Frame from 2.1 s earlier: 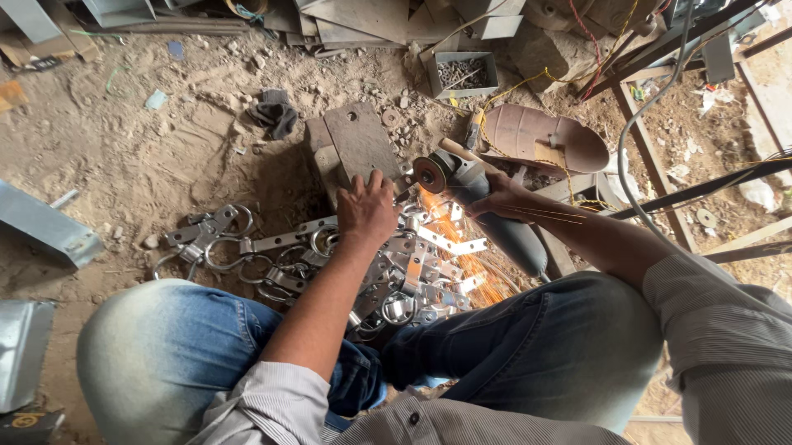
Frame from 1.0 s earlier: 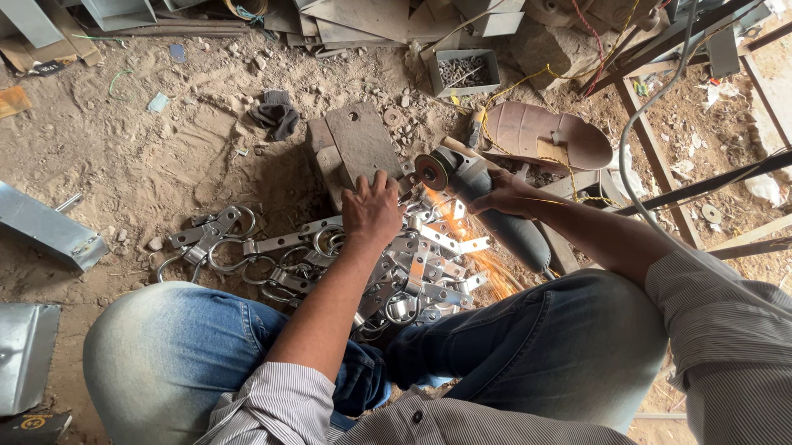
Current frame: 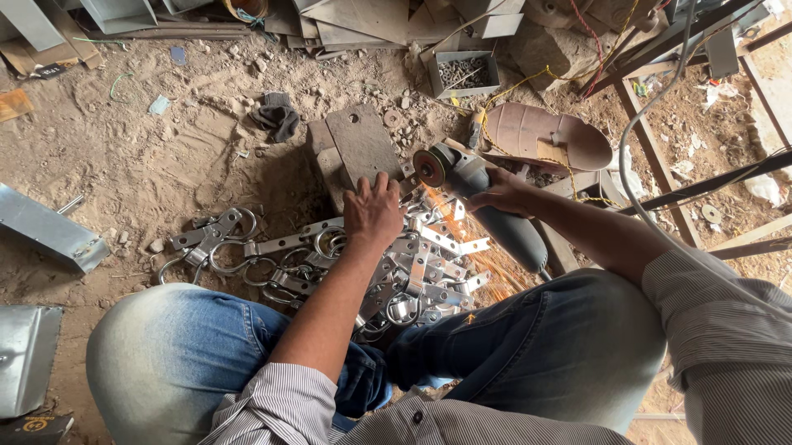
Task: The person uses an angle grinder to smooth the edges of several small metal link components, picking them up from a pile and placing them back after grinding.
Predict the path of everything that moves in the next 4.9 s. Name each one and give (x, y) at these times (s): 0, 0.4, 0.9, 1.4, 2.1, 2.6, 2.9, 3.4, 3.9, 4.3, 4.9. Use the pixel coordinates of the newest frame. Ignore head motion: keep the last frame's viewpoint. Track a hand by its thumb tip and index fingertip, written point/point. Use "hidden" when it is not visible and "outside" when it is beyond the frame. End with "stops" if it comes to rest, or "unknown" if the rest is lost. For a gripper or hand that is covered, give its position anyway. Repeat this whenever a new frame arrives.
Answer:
angle grinder: (485, 205) (484, 203) (484, 203) (487, 206) (492, 209) (486, 203) (495, 208) (488, 203) (503, 214) (509, 206) (510, 202)
metal link with ring: (400, 190) (400, 190) (402, 190) (402, 190) (403, 190) (403, 190) (403, 189) (404, 189) (395, 185) (261, 171) (191, 234)
left hand: (403, 210)/(390, 185) (401, 212)/(391, 189) (406, 213)/(392, 186) (406, 212)/(392, 185) (405, 212)/(393, 186) (405, 213)/(392, 189) (407, 211)/(392, 187) (407, 212)/(392, 188) (395, 211)/(381, 185) (270, 190)/(243, 182) (286, 240)/(282, 232)
right hand: (471, 209)/(473, 182) (467, 206)/(465, 180) (471, 204)/(469, 180) (470, 209)/(474, 179) (475, 214)/(479, 183) (472, 207)/(472, 182) (477, 214)/(474, 182) (472, 206)/(474, 182) (492, 220)/(494, 197) (492, 207)/(495, 185) (490, 205)/(495, 182)

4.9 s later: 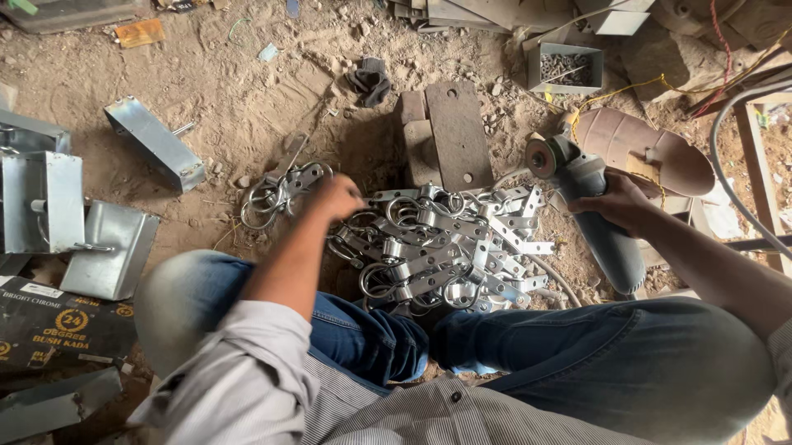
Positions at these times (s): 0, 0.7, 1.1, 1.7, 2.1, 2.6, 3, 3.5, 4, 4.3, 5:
angle grinder: (594, 210) (590, 213) (589, 208) (573, 208) (568, 208) stops
metal link with ring: hidden (411, 214) (454, 180) (474, 156) (472, 155) (470, 157) stops
left hand: (358, 201)/(355, 192) (416, 212)/(408, 219) (426, 166)/(423, 171) (473, 174)/(461, 141) (471, 172)/(457, 146) (472, 172)/(457, 148) stops
right hand: (572, 209)/(581, 187) (569, 213)/(578, 190) (570, 205)/(580, 185) (557, 207)/(568, 185) (549, 209)/(555, 181) (545, 206)/(552, 181) (545, 205)/(551, 182) (544, 206)/(547, 181) stops

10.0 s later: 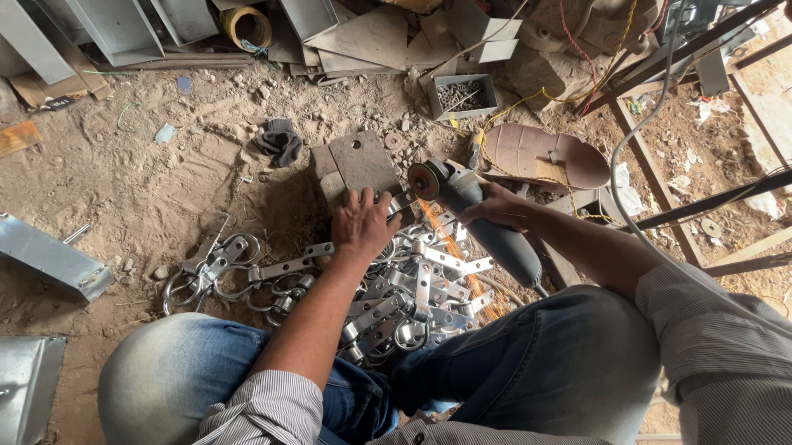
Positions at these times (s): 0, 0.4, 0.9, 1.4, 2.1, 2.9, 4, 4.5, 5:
left hand: (400, 218)/(383, 197) (400, 218)/(384, 199) (362, 204)/(364, 193) (372, 205)/(367, 210) (385, 210)/(372, 209) (386, 223)/(383, 206) (390, 231)/(377, 199) stops

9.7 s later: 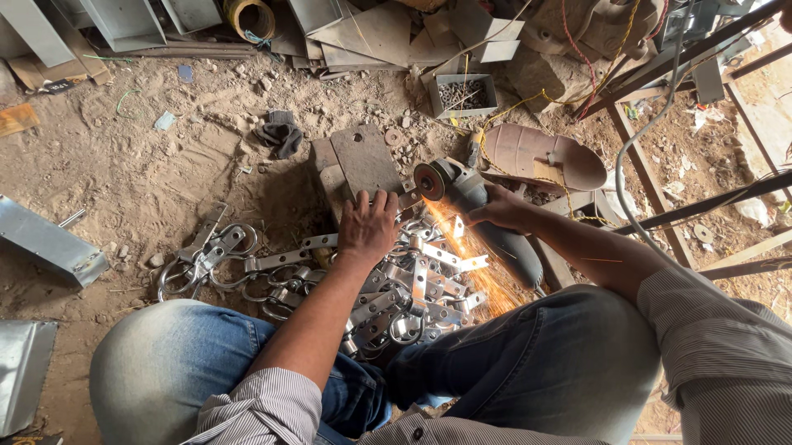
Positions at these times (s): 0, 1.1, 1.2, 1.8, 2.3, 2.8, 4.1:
angle grinder: (485, 220) (486, 218) (490, 222) (484, 218) (495, 232) (509, 216) (511, 218)
metal link with ring: (400, 203) (399, 202) (399, 200) (398, 202) (400, 202) (349, 195) (229, 266)
left hand: (399, 227)/(389, 195) (399, 227)/(390, 193) (399, 225)/(390, 193) (398, 227)/(388, 195) (397, 225)/(390, 192) (348, 221)/(335, 187) (326, 267)/(314, 242)
right hand: (470, 222)/(470, 196) (469, 221)/(473, 196) (472, 225)/(474, 201) (466, 219)/(473, 195) (481, 235)/(483, 211) (493, 217)/(496, 199) (494, 221)/(498, 198)

